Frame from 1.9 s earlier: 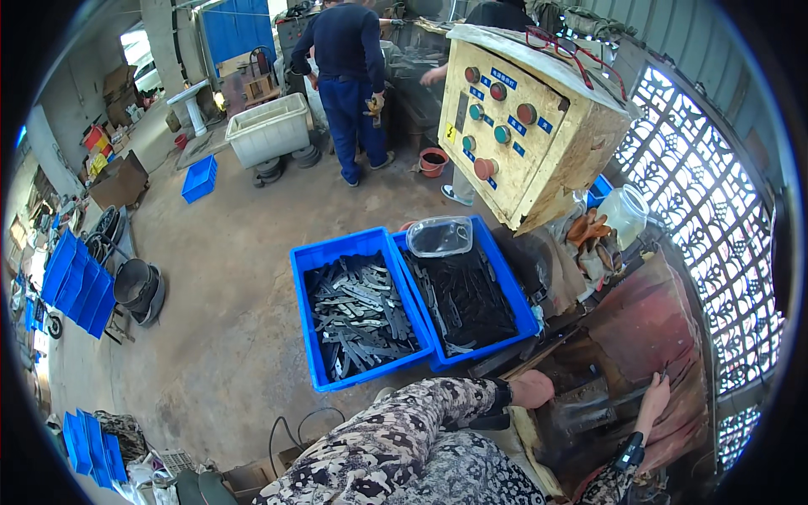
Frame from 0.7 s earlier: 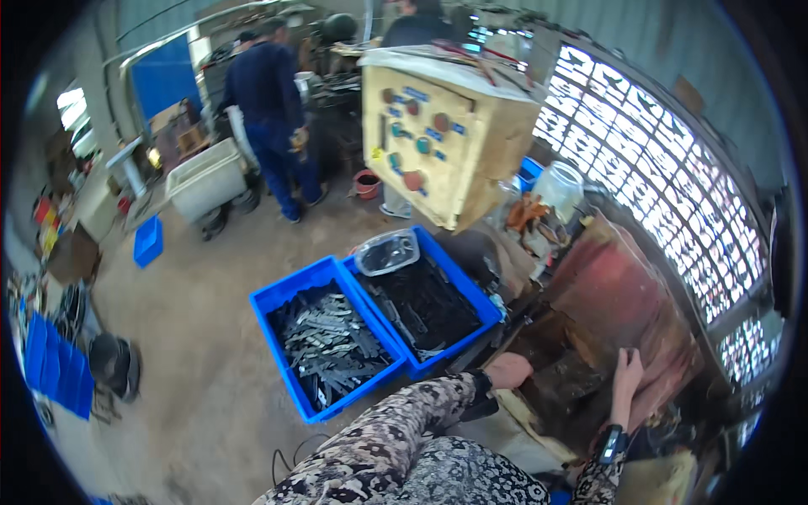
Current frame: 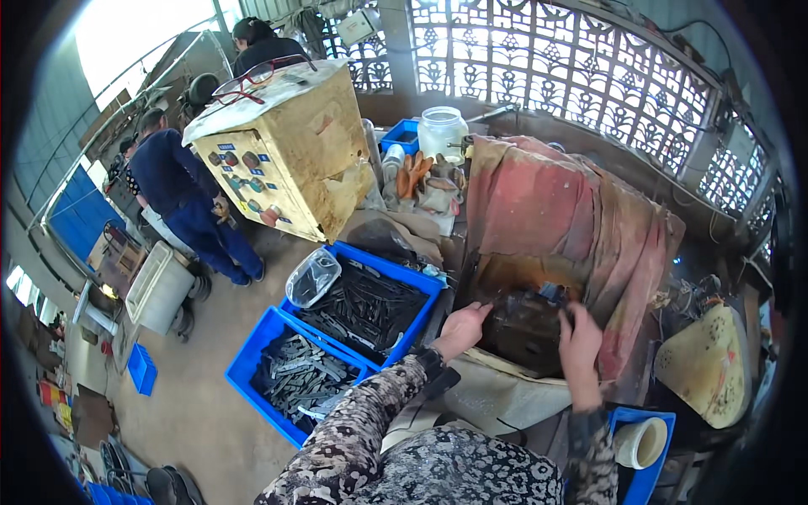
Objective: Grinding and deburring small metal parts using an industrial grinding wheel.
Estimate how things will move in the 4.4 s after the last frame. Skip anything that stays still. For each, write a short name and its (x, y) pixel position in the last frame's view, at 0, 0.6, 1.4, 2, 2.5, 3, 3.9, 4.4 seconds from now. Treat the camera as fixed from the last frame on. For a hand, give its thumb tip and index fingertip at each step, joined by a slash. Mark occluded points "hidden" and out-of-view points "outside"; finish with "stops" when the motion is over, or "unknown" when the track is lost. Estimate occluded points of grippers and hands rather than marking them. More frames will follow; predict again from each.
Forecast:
metal clamp fixture with lever handle: (525, 318) (545, 312) (541, 306) (541, 305) (542, 304) (539, 303) (540, 312) (543, 315)
bunch of dark metal strips: (567, 312) (585, 237) (572, 231) (571, 231) (570, 231) (565, 228) (580, 226) (589, 232)
dark flat metal strip: (490, 304) (495, 312) (487, 321) (486, 324) (486, 323) (485, 323) hidden hidden
left hand: (478, 326)/(490, 308) (490, 334)/(499, 320) (481, 339)/(488, 325) (479, 339)/(487, 327) (478, 340)/(487, 327) (479, 338)/(482, 330) (492, 333)/(489, 334) (493, 339)/(490, 339)
right hand: (565, 317)/(571, 309) (581, 241)/(590, 242) (572, 238)/(581, 243) unknown

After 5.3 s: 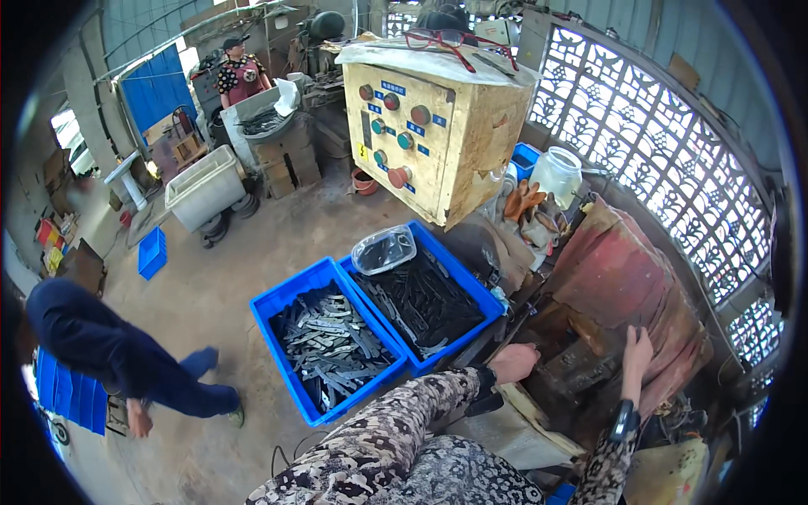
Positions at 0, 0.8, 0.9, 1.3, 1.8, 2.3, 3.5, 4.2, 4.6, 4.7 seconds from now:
metal clamp fixture with lever handle: (582, 369) (580, 381) (583, 380) (579, 375) (579, 375) (576, 378) (577, 377) (581, 365) (580, 350) (580, 350)
bunch of dark metal strips: (638, 331) (516, 433) (525, 428) (573, 404) (579, 379) (535, 429) (642, 339) (648, 324) (570, 400) (578, 417)
dark flat metal strip: hidden (550, 359) (544, 359) (556, 336) (564, 345) hidden hidden hidden hidden hidden
dark flat metal strip: hidden hidden hidden (544, 326) (574, 337) (557, 341) hidden hidden hidden hidden
left hand: (527, 365)/(531, 360) (530, 346)/(532, 347) (526, 345)/(525, 344) (532, 341)/(526, 340) (541, 358)/(558, 356) (540, 334)/(553, 336) (540, 377)/(538, 371) (538, 376)/(533, 373) (540, 381)/(535, 378) (537, 384)/(533, 381)
right hand: (634, 330)/(639, 332) (515, 438)/(526, 427) (520, 432)/(529, 423) (574, 394)/(570, 389) (580, 375)/(581, 365) (528, 424)/(534, 418) (637, 336)/(642, 335) (642, 324)/(646, 325) (573, 393)/(572, 395) (567, 393)/(567, 395)

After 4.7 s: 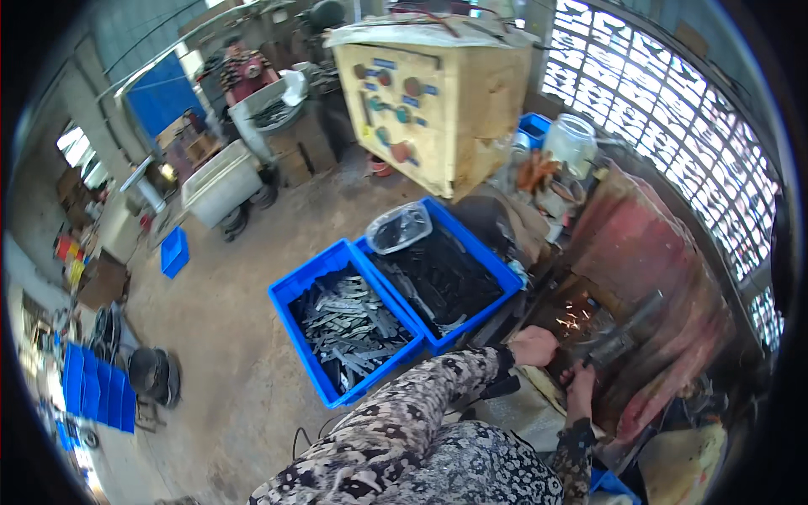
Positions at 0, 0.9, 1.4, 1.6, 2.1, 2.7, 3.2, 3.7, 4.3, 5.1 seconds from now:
metal clamp fixture with lever handle: (603, 347) (603, 347) (603, 347) (603, 347) (603, 347) (603, 347) (603, 347) (603, 347) (572, 338) (576, 320)
bunch of dark metal strips: (581, 367) (573, 356) (588, 354) (595, 360) hidden hidden hidden (602, 248) (622, 252) (619, 239)
dark flat metal strip: hidden hidden (351, 300) (368, 277) hidden hidden hidden hidden hidden hidden
left hand: (529, 342)/(524, 339) (500, 333)/(503, 327) (347, 294)/(351, 288) (364, 279)/(368, 270) (514, 248)/(520, 244) (436, 232)/(437, 225) (513, 264)/(520, 252) (478, 289)/(494, 270) (519, 334)/(528, 325) (515, 339)/(519, 334)
right hand: (563, 345)/(563, 347) (566, 362)/(567, 363) (584, 358)/(589, 361) (591, 364)/(596, 366) (567, 330)/(567, 330) (568, 316)/(568, 317) (561, 322)/(559, 323) (594, 267)/(596, 273) (618, 251)/(623, 248) (614, 244)/(620, 245)

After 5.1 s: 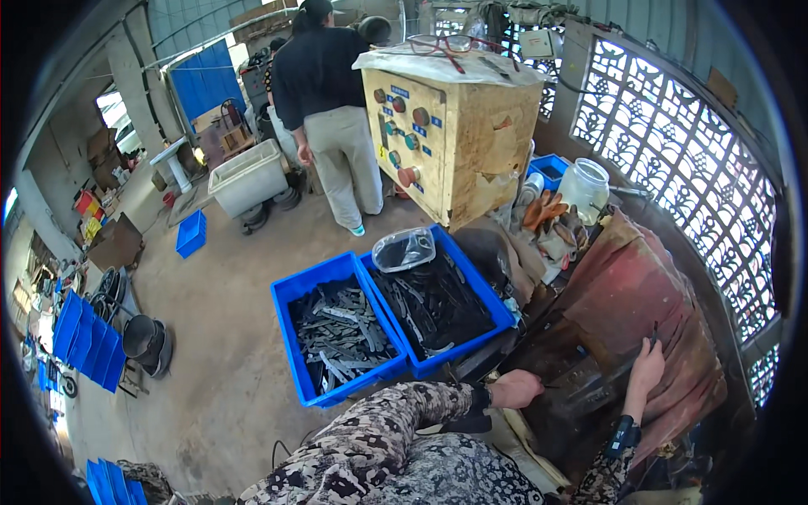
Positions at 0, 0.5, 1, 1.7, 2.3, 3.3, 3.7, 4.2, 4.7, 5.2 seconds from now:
metal clamp fixture with lever handle: (586, 389) (585, 398) (581, 388) (587, 393) (586, 400) (558, 420) (556, 407) stops
bunch of dark metal strips: (653, 337) (654, 344) (656, 332) (663, 339) (662, 355) (545, 475) (566, 457) (579, 428) (565, 450) (556, 454)
dark flat metal strip: (549, 388) (549, 395) hidden hidden hidden hidden hidden hidden (545, 349) (557, 353)
left hand: (526, 397)/(532, 395) (529, 404)/(531, 403) (532, 401)/(527, 401) (539, 401)/(536, 400) (538, 400)/(543, 397) (551, 394)/(550, 393) (542, 388)/(541, 387) (536, 429)/(554, 426) (538, 356)/(553, 352) (540, 359)/(555, 356)
right hand: (647, 340)/(652, 344) (650, 347)/(654, 351) (651, 338)/(656, 341) (657, 343)/(663, 345) (653, 356)/(658, 358) (528, 476)/(535, 472) (578, 448)/(572, 444) (572, 426)/(572, 419) (584, 456)/(569, 435) (545, 456)/(554, 445)

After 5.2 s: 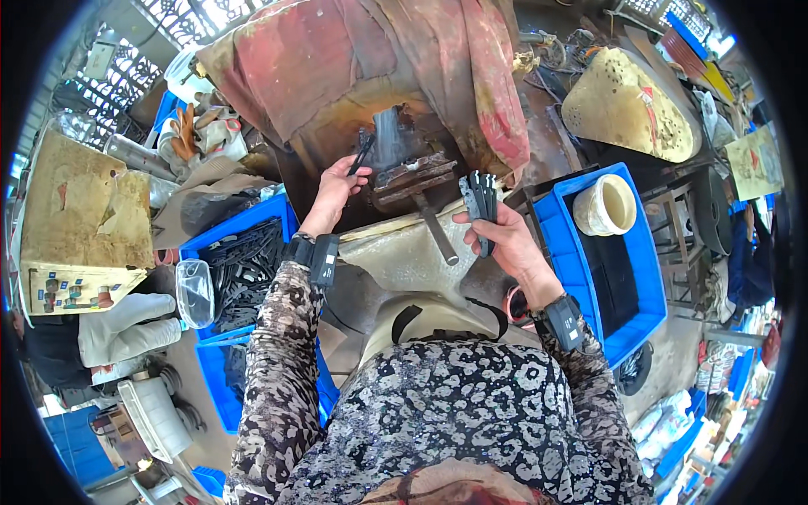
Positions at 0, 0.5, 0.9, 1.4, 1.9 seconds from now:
metal clamp fixture with lever handle: (415, 182) (415, 182) (414, 183) (414, 181) (390, 147)
bunch of dark metal strips: (481, 208) (474, 228) (454, 262) (454, 265) (406, 77)
dark flat metal strip: (360, 155) (373, 159) (391, 165) (401, 169) hidden
left hand: (359, 178)/(363, 158) (366, 177)/(375, 160) (368, 178)/(388, 164) (368, 180)/(391, 165) (347, 227)/(351, 208)
right hand: (477, 223)/(469, 205) (466, 251)/(464, 234) (446, 275)/(442, 252) (454, 273)/(448, 255) (395, 96)/(400, 87)

